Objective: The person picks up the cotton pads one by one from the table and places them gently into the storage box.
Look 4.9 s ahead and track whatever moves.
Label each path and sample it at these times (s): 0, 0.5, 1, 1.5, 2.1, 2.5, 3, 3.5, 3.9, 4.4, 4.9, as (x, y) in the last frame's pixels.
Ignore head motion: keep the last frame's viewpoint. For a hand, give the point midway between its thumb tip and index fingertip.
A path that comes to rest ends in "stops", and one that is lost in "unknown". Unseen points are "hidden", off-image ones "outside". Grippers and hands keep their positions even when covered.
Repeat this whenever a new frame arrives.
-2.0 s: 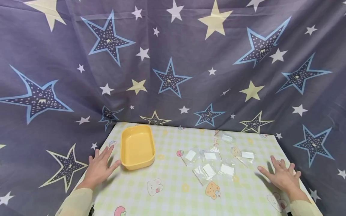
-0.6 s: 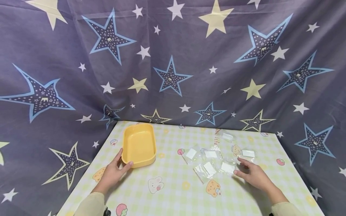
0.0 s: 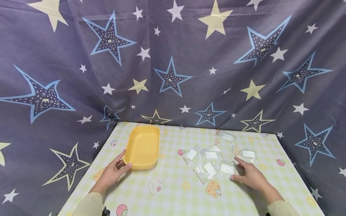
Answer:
cotton pad in clear bag: (228, 169) (228, 169) (227, 170) (228, 170) (217, 152) (200, 145) (184, 145) (167, 146) (155, 148) (146, 152) (146, 152)
right hand: (227, 166) (224, 166) (223, 164) (227, 161) (218, 143) (201, 137) (187, 139) (170, 141) (159, 143) (155, 143) (167, 144)

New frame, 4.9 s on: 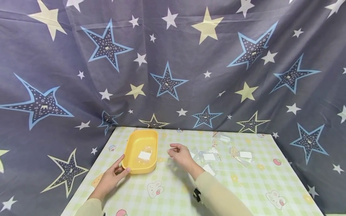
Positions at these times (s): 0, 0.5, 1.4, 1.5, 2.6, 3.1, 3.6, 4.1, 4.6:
cotton pad in clear bag: (209, 170) (209, 170) (209, 170) (209, 170) (206, 172) (207, 170) (207, 167) (206, 164) (204, 160)
right hand: (165, 147) (204, 148) (207, 171) (207, 171) (208, 173) (209, 170) (209, 168) (208, 165) (206, 161)

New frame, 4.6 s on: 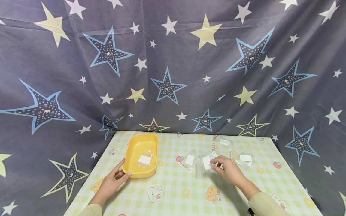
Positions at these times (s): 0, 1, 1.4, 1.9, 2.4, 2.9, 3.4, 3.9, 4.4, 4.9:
cotton pad in clear bag: (204, 163) (195, 149) (183, 142) (166, 140) (158, 142) (153, 147) (147, 156) stops
right hand: (206, 164) (197, 150) (186, 144) (169, 141) (160, 143) (154, 147) (156, 155) (170, 154) (188, 151) (207, 144)

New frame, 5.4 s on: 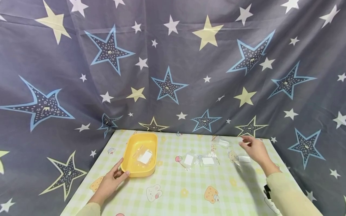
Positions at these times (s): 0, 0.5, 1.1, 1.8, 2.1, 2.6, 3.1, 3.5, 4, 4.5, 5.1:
right hand: (235, 139) (247, 143) (243, 152) (241, 159) (242, 159) (241, 160) stops

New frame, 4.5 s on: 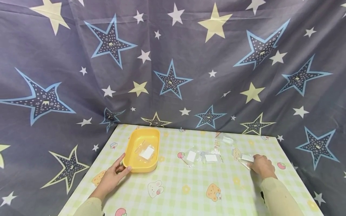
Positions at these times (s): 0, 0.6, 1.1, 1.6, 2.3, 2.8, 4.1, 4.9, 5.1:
cotton pad in clear bag: (247, 158) (247, 159) (247, 159) (242, 158) (243, 154) (243, 154) (235, 149) (230, 148) (228, 148)
right hand: (245, 160) (245, 161) (245, 162) (242, 159) (242, 156) (242, 155) (234, 151) (228, 150) (226, 150)

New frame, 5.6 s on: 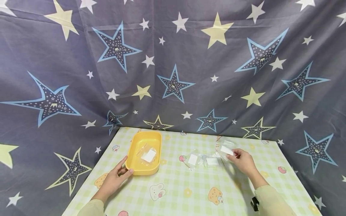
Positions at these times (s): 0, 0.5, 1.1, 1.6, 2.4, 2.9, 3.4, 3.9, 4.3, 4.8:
cotton pad in clear bag: (227, 151) (223, 150) (219, 149) (217, 149) (212, 148) (208, 148) (203, 147) (195, 147) (187, 147) (179, 148)
right hand: (224, 152) (221, 152) (217, 151) (214, 151) (210, 150) (207, 149) (202, 149) (194, 149) (186, 148) (178, 150)

